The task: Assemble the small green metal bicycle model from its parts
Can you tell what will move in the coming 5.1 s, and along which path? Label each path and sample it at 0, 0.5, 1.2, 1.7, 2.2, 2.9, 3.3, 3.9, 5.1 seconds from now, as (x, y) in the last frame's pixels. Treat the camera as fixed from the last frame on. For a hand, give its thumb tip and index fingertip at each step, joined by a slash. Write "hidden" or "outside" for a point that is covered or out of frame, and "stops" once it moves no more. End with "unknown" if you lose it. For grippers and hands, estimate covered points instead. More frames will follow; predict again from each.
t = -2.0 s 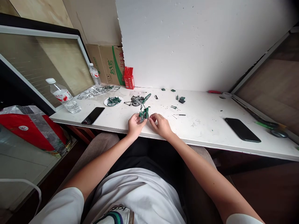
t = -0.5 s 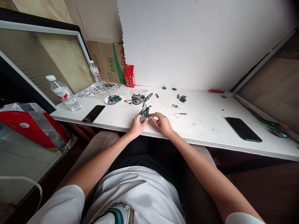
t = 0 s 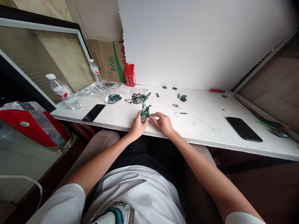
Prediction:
right hand: (151, 117)/(151, 117) (151, 117)/(151, 118) (150, 118)/(152, 120) (151, 117)/(151, 117) (151, 116)/(154, 121) (151, 116)/(154, 121) (152, 116)/(155, 124) (150, 118)/(151, 118) (150, 118)/(152, 120)

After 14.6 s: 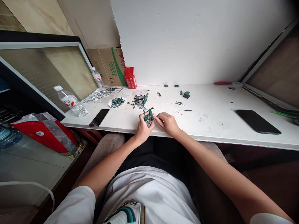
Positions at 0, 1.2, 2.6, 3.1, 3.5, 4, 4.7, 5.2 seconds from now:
small green metal bicycle model: (148, 113) (142, 104) (145, 107) (145, 109) (145, 108) (145, 108) (148, 107) (148, 111)
left hand: (154, 121)/(149, 113) (151, 119)/(144, 110) (161, 128)/(150, 102) (160, 128)/(152, 105) (159, 126)/(151, 105) (152, 119)/(149, 106) (151, 120)/(149, 107) (151, 119)/(148, 110)
right hand: (154, 117)/(157, 122) (153, 118)/(153, 119) (156, 114)/(159, 110) (155, 115)/(159, 110) (154, 115)/(158, 112) (154, 117)/(152, 114) (153, 117)/(155, 121) (154, 119)/(153, 120)

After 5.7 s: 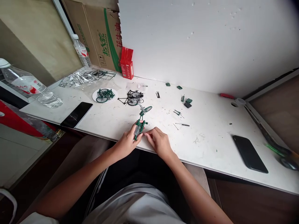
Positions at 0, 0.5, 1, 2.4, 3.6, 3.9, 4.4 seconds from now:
right hand: (146, 134)/(147, 137) (144, 135)/(145, 133) (144, 133)/(145, 136) (143, 134)/(144, 134) (144, 128)/(146, 130) (144, 130)/(144, 129) (144, 131)/(145, 131)

